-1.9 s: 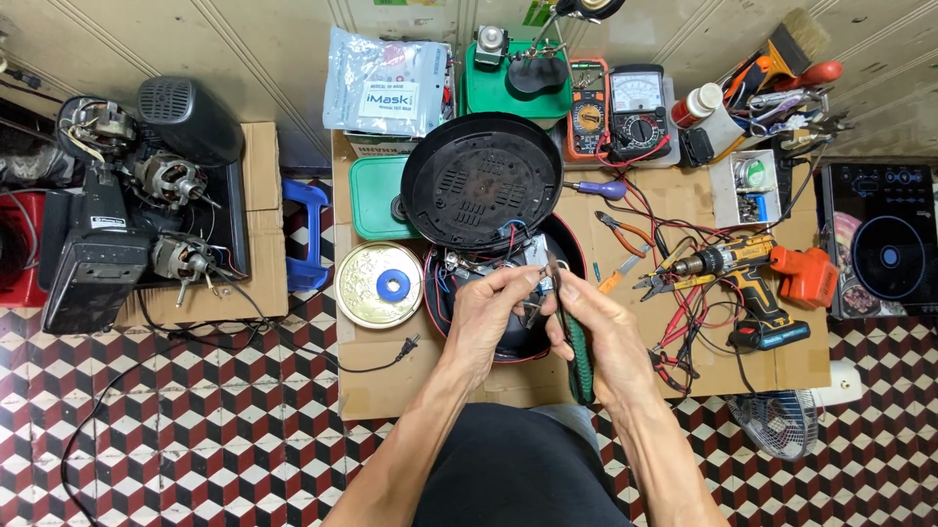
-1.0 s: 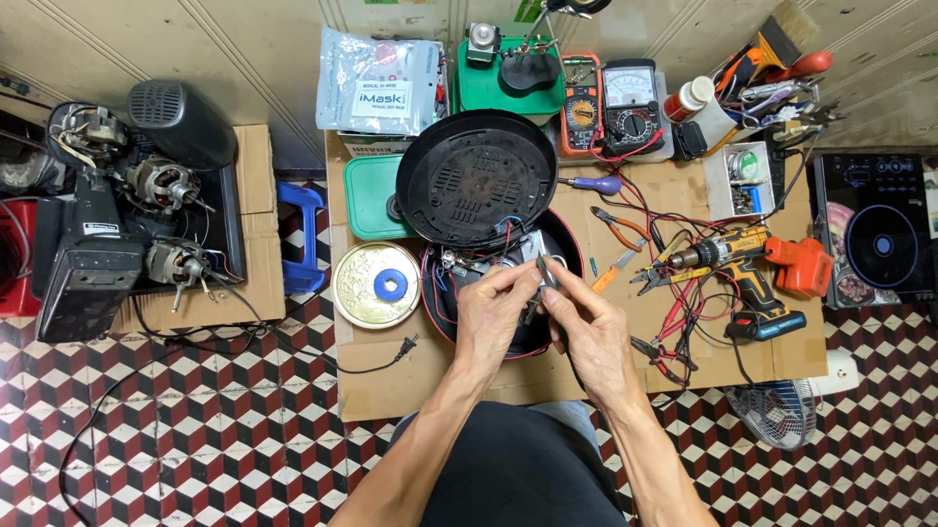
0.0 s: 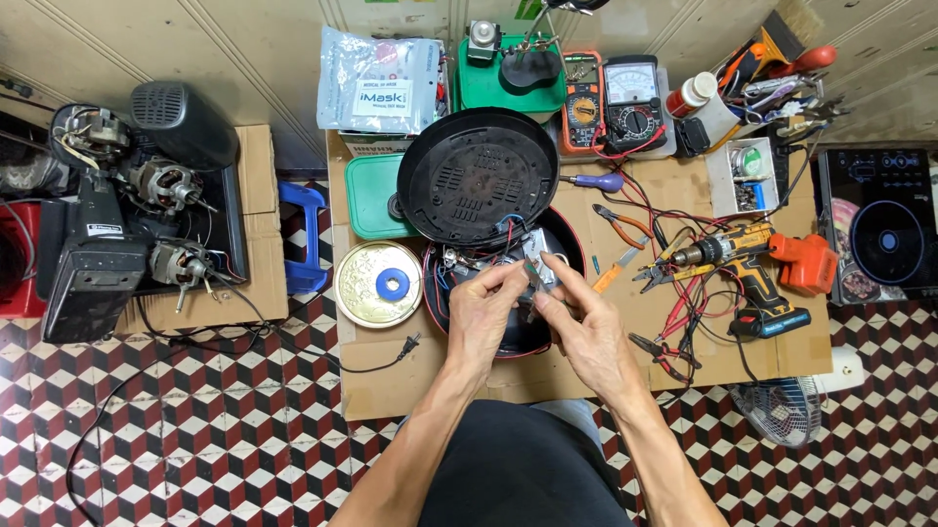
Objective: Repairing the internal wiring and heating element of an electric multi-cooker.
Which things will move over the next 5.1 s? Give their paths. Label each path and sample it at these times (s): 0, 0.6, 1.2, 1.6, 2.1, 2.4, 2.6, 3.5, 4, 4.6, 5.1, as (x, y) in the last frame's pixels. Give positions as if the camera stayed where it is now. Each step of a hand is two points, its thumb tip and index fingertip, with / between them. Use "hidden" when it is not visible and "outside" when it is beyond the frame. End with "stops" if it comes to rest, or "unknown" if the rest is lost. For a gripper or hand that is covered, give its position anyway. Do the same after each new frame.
green-handled utility knife: (555, 313) (564, 310) (556, 315) (557, 313) (596, 323) (560, 321) (558, 318) (559, 313) (587, 312) stops
left hand: (524, 273)/(529, 263) (537, 282)/(542, 268) (529, 276)/(535, 267) (531, 281)/(530, 268) (524, 277)/(532, 271) (526, 278)/(533, 272) (525, 277)/(531, 270) (524, 280)/(527, 274) (534, 281)/(539, 277) (541, 287)/(539, 271) (542, 283)/(544, 271)
right hand: (540, 301)/(545, 258) (555, 284)/(552, 253) (541, 299)/(543, 264) (540, 295)/(539, 268) (571, 288)/(578, 245) (539, 305)/(537, 271) (538, 303)/(534, 272) (540, 300)/(535, 273) (557, 269)/(552, 275) (561, 268)/(559, 277) (565, 263)/(556, 266)

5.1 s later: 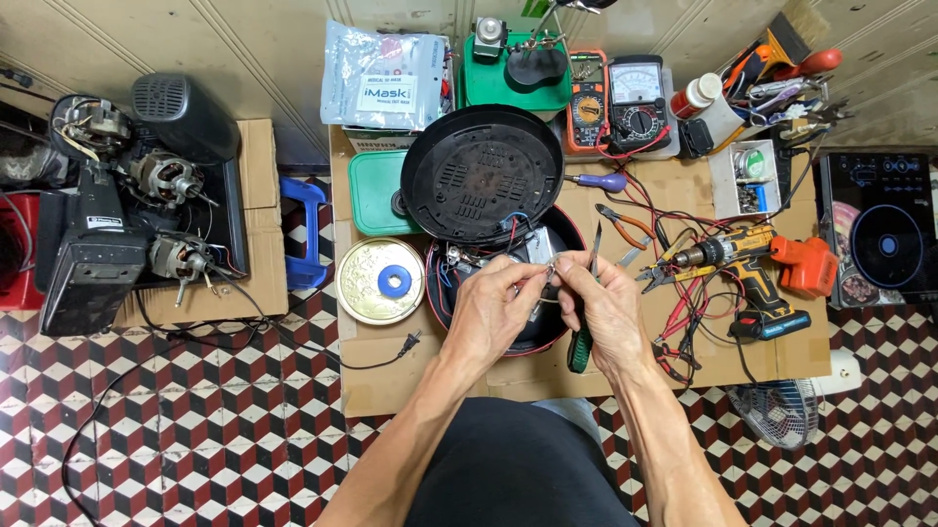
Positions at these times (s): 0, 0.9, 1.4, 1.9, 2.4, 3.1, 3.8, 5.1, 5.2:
left hand: (541, 281)/(543, 269) (540, 279)/(542, 272) (538, 278)/(541, 277) (537, 277)/(541, 277) (539, 282)/(534, 279) (540, 281)/(533, 280) (539, 281)/(538, 283) (536, 279)/(527, 281) (537, 278)/(527, 280)

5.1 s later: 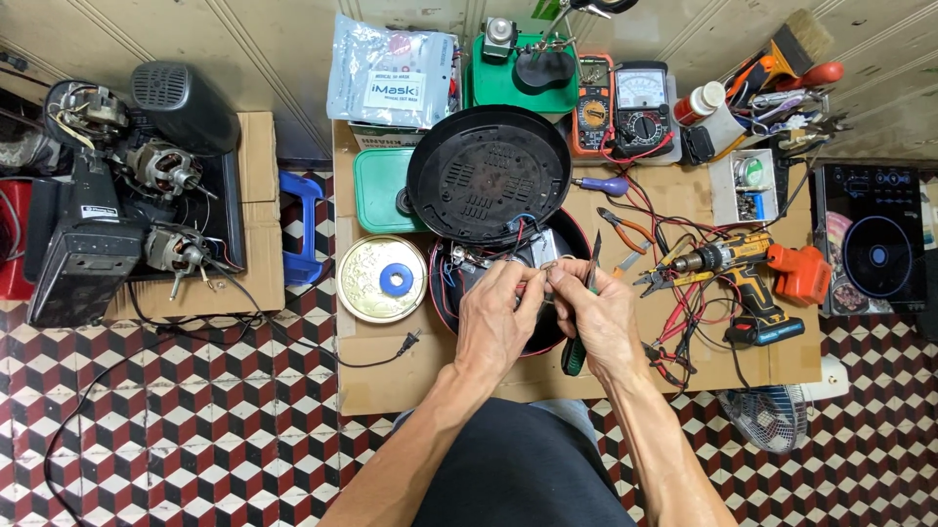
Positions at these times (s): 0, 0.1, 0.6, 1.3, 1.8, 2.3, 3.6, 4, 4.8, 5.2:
green-handled utility knife: (583, 310) (582, 311) (583, 305) (660, 337) (596, 321) (603, 327) (605, 317) (605, 317) (576, 352) (587, 352)
white cooker wire: (547, 275) (546, 276) (548, 279) (571, 286) (560, 282) stops
left hand: (541, 280)/(531, 281) (541, 278)/(531, 280) (543, 277)/(536, 279) (541, 280)/(543, 277) (544, 288)/(543, 276) (546, 294)/(544, 272) (549, 287)/(549, 289) stops
right hand: (555, 271)/(547, 273) (556, 270)/(548, 274) (560, 269)/(552, 275) (649, 297)/(649, 290) (573, 269)/(564, 288) (571, 286)/(564, 299) (575, 283)/(568, 291) (573, 287)/(568, 292) (569, 302)/(548, 277) (581, 290)/(556, 289)

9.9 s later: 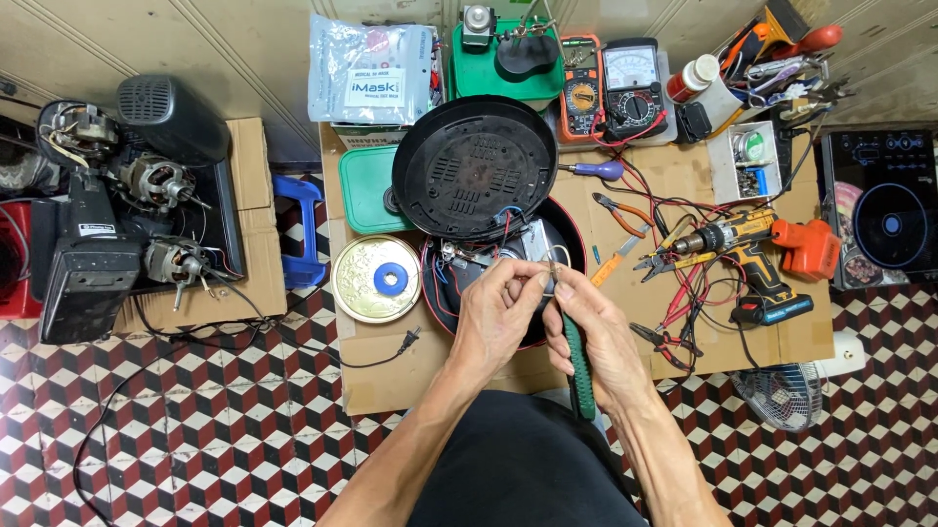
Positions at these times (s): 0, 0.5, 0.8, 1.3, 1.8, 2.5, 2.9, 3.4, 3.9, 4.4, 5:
green-handled utility knife: (575, 343) (574, 343) (581, 337) (575, 336) (566, 340) (583, 337) (571, 336) (585, 332) (593, 328) (591, 325) (575, 339)
right hand: (563, 288)/(541, 268) (566, 284)/(539, 271) (576, 278)/(547, 272) (568, 279)/(540, 257) (557, 285)/(536, 263) (579, 275)/(552, 291) (560, 286)/(539, 261) (580, 272)/(562, 299) (575, 277)/(563, 278) (570, 281)/(561, 283) (564, 287)/(550, 256)

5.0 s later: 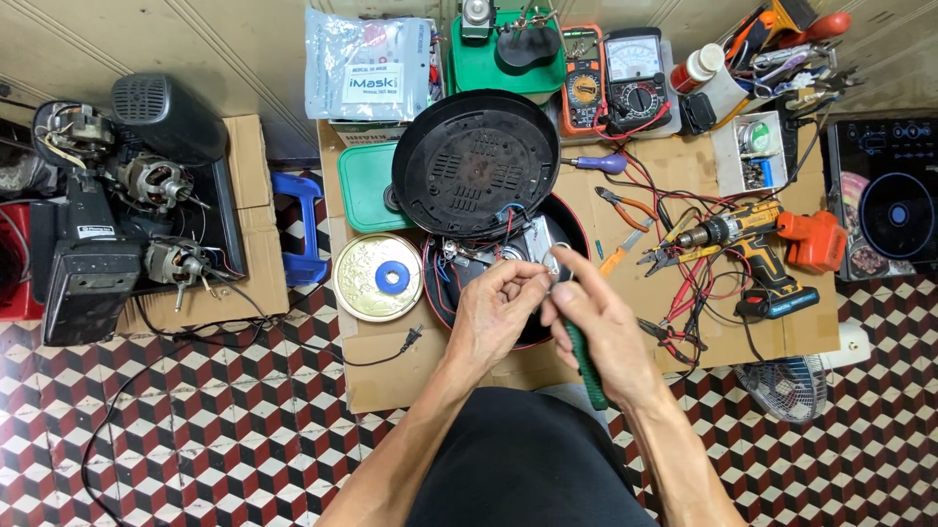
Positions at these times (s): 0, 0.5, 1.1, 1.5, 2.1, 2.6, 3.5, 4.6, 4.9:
green-handled utility knife: (576, 338) (575, 339) (583, 337) (576, 339) (591, 336) (575, 338) (570, 342) (617, 290) (617, 290)
left hand: (544, 280)/(549, 280) (542, 283)/(539, 281) (544, 279)/(547, 275) (544, 280)/(544, 281) (541, 277)/(543, 280) (539, 276)/(540, 275) (537, 275)/(541, 273) (545, 276)/(539, 266) (549, 259)/(542, 249)
right hand: (565, 285)/(551, 254) (559, 289)/(539, 265) (574, 279)/(545, 262) (560, 290)/(540, 262) (601, 280)/(546, 263) (563, 289)/(537, 260) (562, 287)/(535, 265) (694, 272)/(694, 291) (641, 343)/(642, 321)

